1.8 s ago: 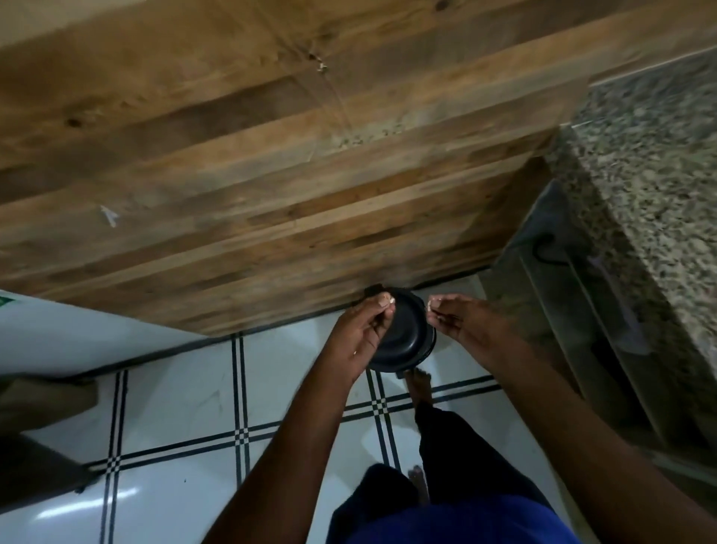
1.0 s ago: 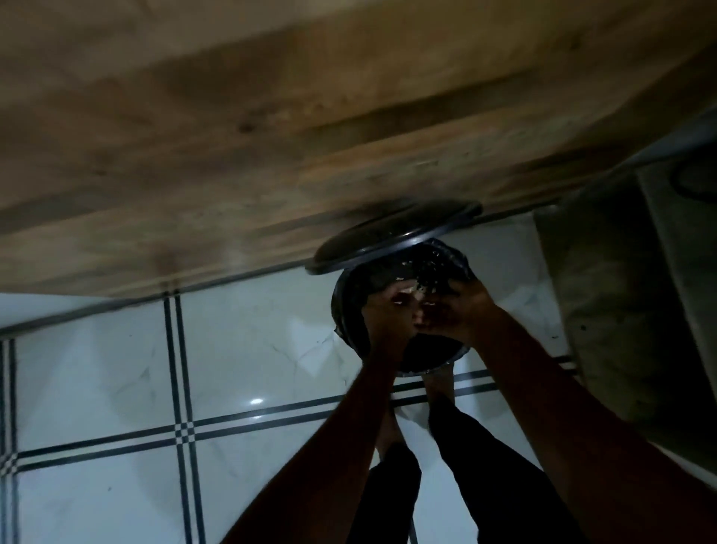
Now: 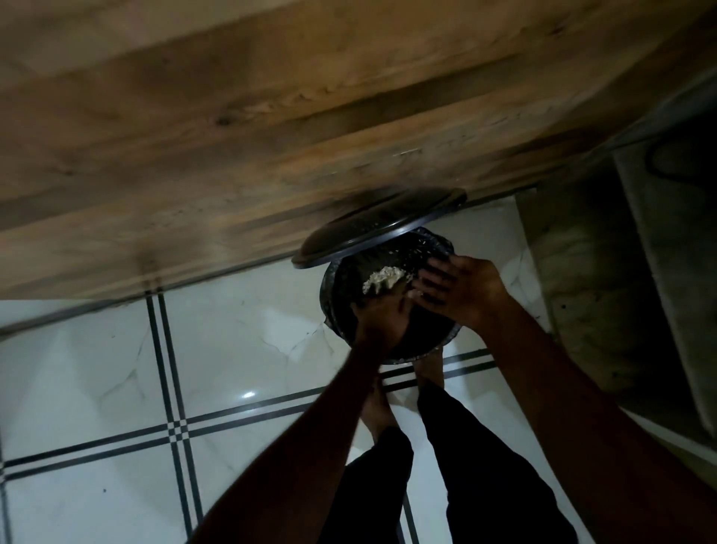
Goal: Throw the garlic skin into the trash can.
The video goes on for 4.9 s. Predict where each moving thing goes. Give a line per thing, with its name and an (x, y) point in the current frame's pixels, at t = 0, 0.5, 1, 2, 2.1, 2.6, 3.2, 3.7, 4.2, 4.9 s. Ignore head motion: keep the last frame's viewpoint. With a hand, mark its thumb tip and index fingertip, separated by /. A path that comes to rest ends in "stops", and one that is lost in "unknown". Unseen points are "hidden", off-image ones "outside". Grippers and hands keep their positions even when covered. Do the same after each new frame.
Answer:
left hand: (417, 286)/(409, 280) (619, 283)/(639, 255) unknown
right hand: (441, 249)/(423, 260) outside/(709, 272) unknown

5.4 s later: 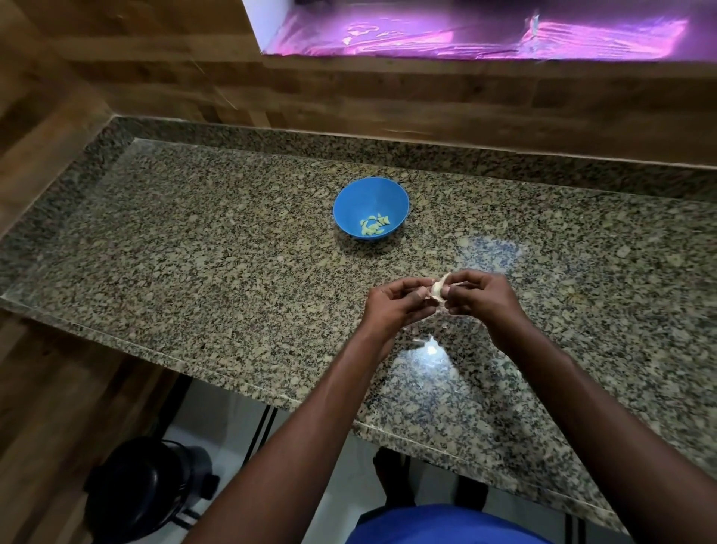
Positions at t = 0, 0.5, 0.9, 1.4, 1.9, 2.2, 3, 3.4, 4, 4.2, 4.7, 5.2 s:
garlic bulb remnant with stem: (438, 289) (435, 291) (432, 294) (437, 299) (433, 305) (436, 303) (432, 299) (429, 308) (404, 303) stops
garlic clove: hidden hidden hidden hidden hidden hidden hidden (447, 302) (468, 319) (473, 323) (479, 341) (475, 345)
left hand: (426, 295)/(431, 287) (436, 299)/(431, 290) (434, 300)/(428, 288) (437, 306)/(434, 293) (434, 307)/(430, 303) (432, 304)/(430, 299) (428, 300)/(424, 302) (425, 299)/(423, 302) (446, 316)/(449, 308) (463, 324)/(460, 321) (436, 333)/(438, 319) (433, 347)/(431, 316)
right hand: (445, 294)/(444, 289) (442, 293)/(442, 290) (441, 295)/(437, 295) (442, 303)/(443, 301) (438, 307)/(443, 307) (442, 307)/(445, 306) (432, 314)/(439, 309) (443, 307)/(447, 307) (471, 323)/(474, 322) (481, 326)/(482, 327) (485, 346)/(488, 343) (476, 348)/(483, 344)

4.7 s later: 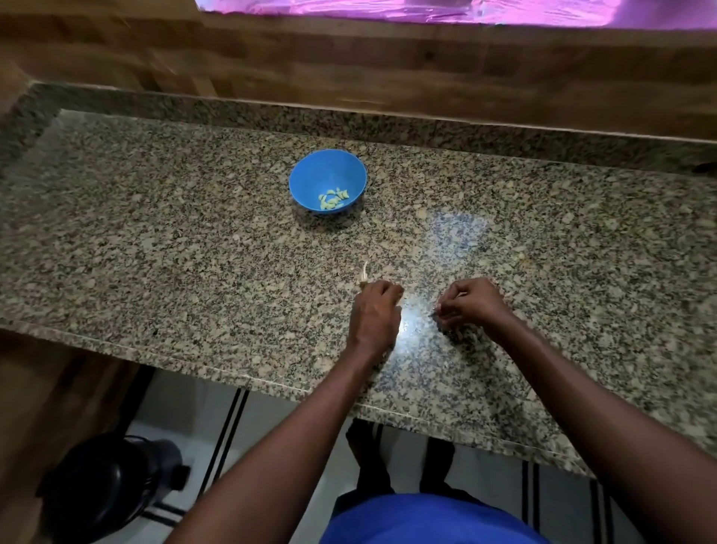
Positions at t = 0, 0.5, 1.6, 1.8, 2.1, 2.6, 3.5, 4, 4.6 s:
left hand: (397, 303)/(399, 290) (394, 317)/(392, 287) (407, 329)/(390, 285) (407, 320)/(394, 289) (426, 312)/(426, 306) (439, 311)/(434, 307) (433, 308)/(431, 304) (426, 309)/(429, 302) (414, 310)/(420, 302)
right hand: (444, 312)/(446, 310) (435, 316)/(441, 311) (434, 303)/(433, 306) (433, 312)/(438, 307) (437, 314)/(440, 310) (445, 312)/(448, 322) (449, 314)/(443, 321) (449, 304)/(443, 316) (455, 301)/(451, 317)

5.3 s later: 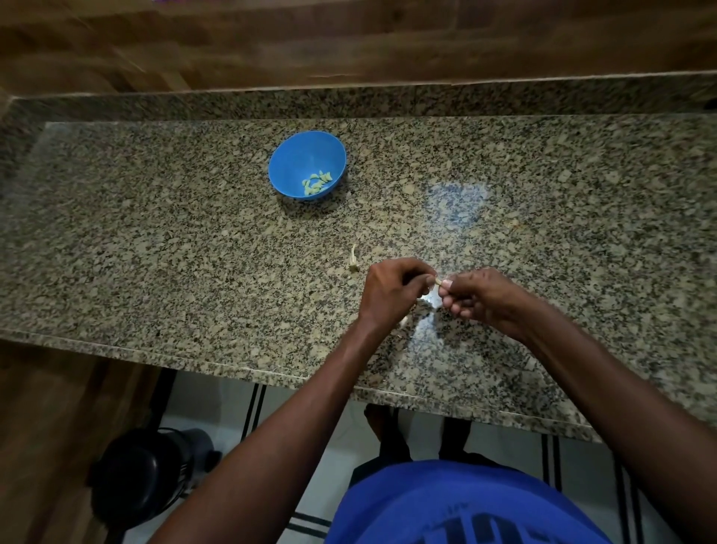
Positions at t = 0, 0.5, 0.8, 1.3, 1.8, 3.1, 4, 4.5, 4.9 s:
garlic clove: (438, 282) (438, 277) (434, 283) (434, 276) (436, 267) (419, 234) stops
bunch of garlic skins: hidden (402, 325) (402, 325) hidden hidden (442, 285) (388, 285) (400, 301) (412, 309)
left hand: (426, 277)/(428, 273) (433, 287)/(430, 274) (430, 290)/(425, 281) (428, 284)/(426, 279) (427, 275)/(434, 266) (422, 287)/(418, 277) (377, 288)/(381, 283) (395, 320)/(396, 311) (388, 332)/(401, 325)
right hand: (443, 287)/(440, 296) (446, 285)/(443, 291) (444, 283)/(445, 288) (441, 283)/(439, 281) (447, 277)/(440, 277) (461, 284)/(452, 282) (438, 301)/(439, 298) (430, 309)/(431, 307) (442, 314)/(443, 314)

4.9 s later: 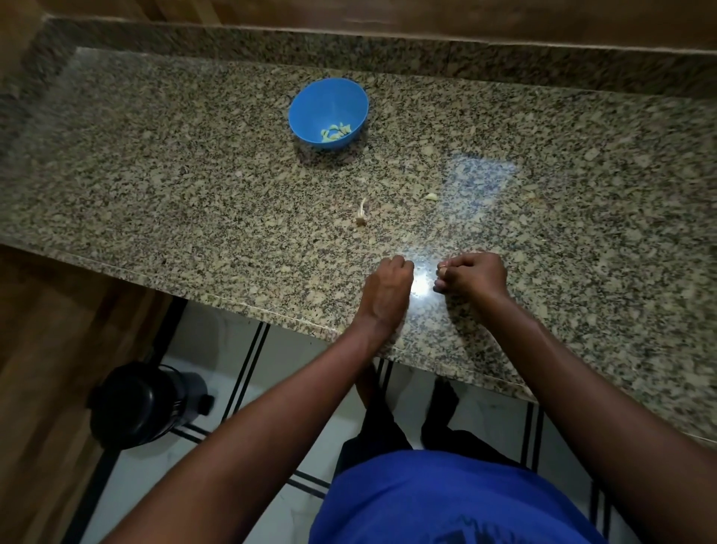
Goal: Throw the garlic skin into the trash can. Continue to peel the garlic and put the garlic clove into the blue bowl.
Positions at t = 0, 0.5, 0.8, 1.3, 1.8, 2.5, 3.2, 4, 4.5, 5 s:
bunch of garlic skins: (412, 267) (372, 259) (245, 283) outside outside (93, 413) (112, 402) hidden hidden hidden
left hand: (385, 288)/(400, 282) (368, 265)/(367, 261) (244, 289)/(237, 285) outside outside (100, 419)/(96, 419) (102, 407)/(111, 400) (75, 305)/(95, 297) (341, 241)/(345, 229) (349, 234)/(336, 205)
right hand: (442, 276)/(443, 276) (418, 274)/(419, 273) (288, 281)/(287, 281) outside outside (103, 399)/(99, 401) (118, 392)/(127, 391) (117, 305)/(109, 310) (373, 244)/(371, 246) (416, 187)/(419, 187)

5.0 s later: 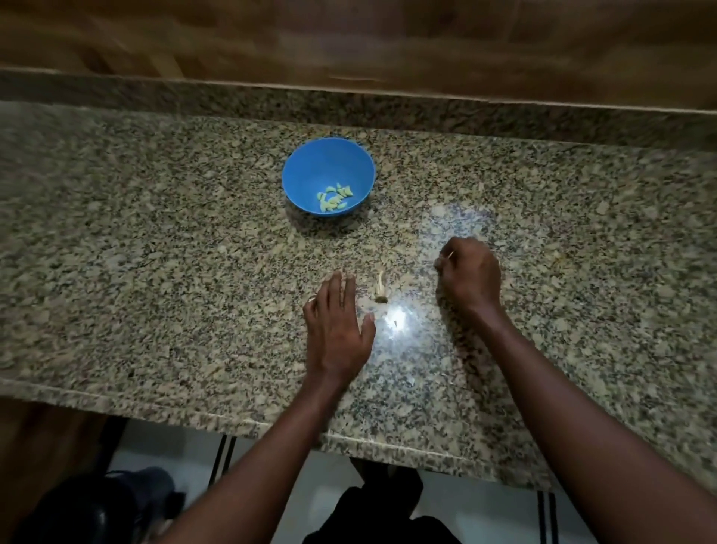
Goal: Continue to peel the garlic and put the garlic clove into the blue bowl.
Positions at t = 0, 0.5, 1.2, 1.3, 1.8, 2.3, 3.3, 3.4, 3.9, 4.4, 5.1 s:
garlic bulb remnant with stem: (381, 290) (381, 290) (402, 286) (411, 286) (433, 284) (436, 290) (393, 299) (391, 296) (382, 308) stops
garlic clove: (447, 257) (342, 182) hidden hidden hidden hidden hidden hidden hidden hidden hidden
garlic clove: hidden hidden hidden hidden hidden hidden (445, 308) (445, 312) (441, 325) (439, 327) hidden
left hand: (368, 313)/(347, 279) (370, 315)/(349, 281) (388, 298)/(395, 285) (402, 296)/(404, 287) (438, 295)/(429, 278) (428, 292)/(427, 283) (385, 295)/(388, 286) (379, 293)/(383, 284) (371, 293)/(377, 287) (402, 338)/(404, 333) (429, 368)/(414, 319)
right hand: (440, 255)/(442, 255) (354, 183)/(348, 178) (407, 289)/(407, 286) (417, 288)/(415, 284) (440, 288)/(441, 287) (442, 293)/(440, 292) (451, 317)/(449, 311) (453, 322)/(451, 316) (446, 328)/(450, 327) (444, 334)/(448, 327) (443, 334)/(446, 327)

